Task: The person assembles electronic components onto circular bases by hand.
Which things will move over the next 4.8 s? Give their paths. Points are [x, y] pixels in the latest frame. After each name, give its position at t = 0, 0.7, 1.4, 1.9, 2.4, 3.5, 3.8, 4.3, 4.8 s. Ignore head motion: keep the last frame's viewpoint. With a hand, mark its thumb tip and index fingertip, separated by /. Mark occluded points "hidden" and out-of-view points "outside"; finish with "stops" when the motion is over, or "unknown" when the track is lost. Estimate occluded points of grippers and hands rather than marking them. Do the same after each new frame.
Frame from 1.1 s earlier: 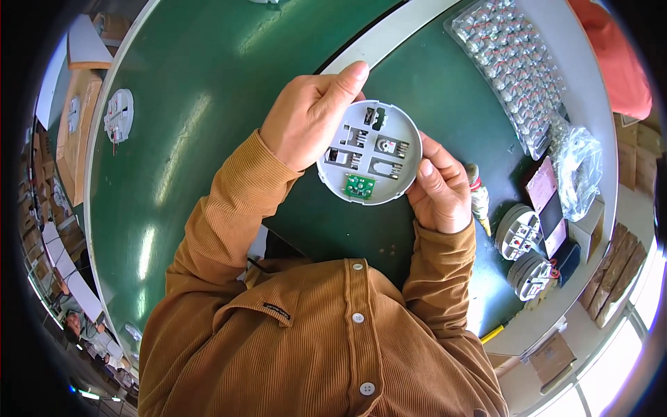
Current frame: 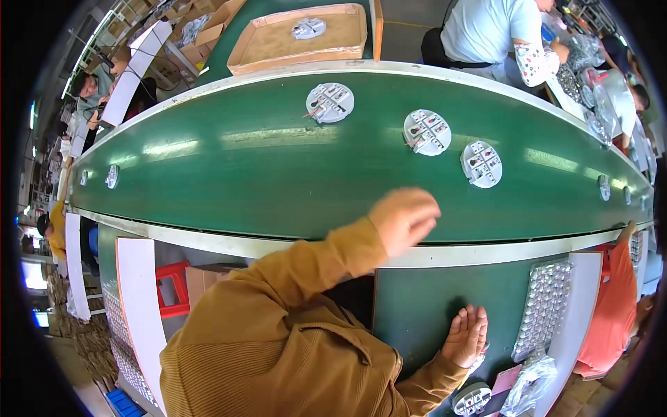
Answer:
round white socket base: hidden [553, 184] [553, 184] [510, 249] [490, 289] [491, 308] [496, 299] [499, 303] [501, 302]
left hand: [429, 221]/[434, 209] [464, 238]/[469, 229] [524, 220]/[538, 187] [504, 264]/[527, 226] [471, 277]/[477, 270] [492, 294]/[489, 289] [473, 315]/[509, 290] [466, 311]/[505, 294] [469, 311]/[504, 293]
right hand: [478, 326]/[480, 308] [477, 322]/[481, 305] [474, 322]/[473, 306] [489, 341]/[494, 327] [502, 378]/[507, 378] [539, 376]/[539, 374] [542, 372]/[548, 367] [488, 315]/[493, 310] [489, 316]/[495, 310]

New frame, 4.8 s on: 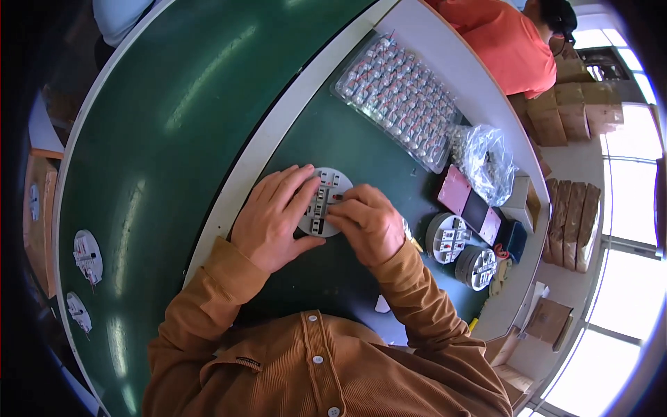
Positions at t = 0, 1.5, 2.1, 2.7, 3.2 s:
round white socket base: [323, 202] [305, 184] [308, 168] [321, 171] [315, 168]
glue bottle with yellow nozzle: [410, 235] hidden hidden [369, 197] [337, 166]
left hand: [315, 233]/[319, 180] [306, 216]/[301, 141] [308, 201]/[312, 135] [300, 189]/[312, 161] [310, 189]/[317, 148]
right hand: [339, 214]/[337, 202] [313, 204]/[303, 186] [309, 189]/[299, 174] [372, 199]/[375, 172] [346, 185]/[333, 165]

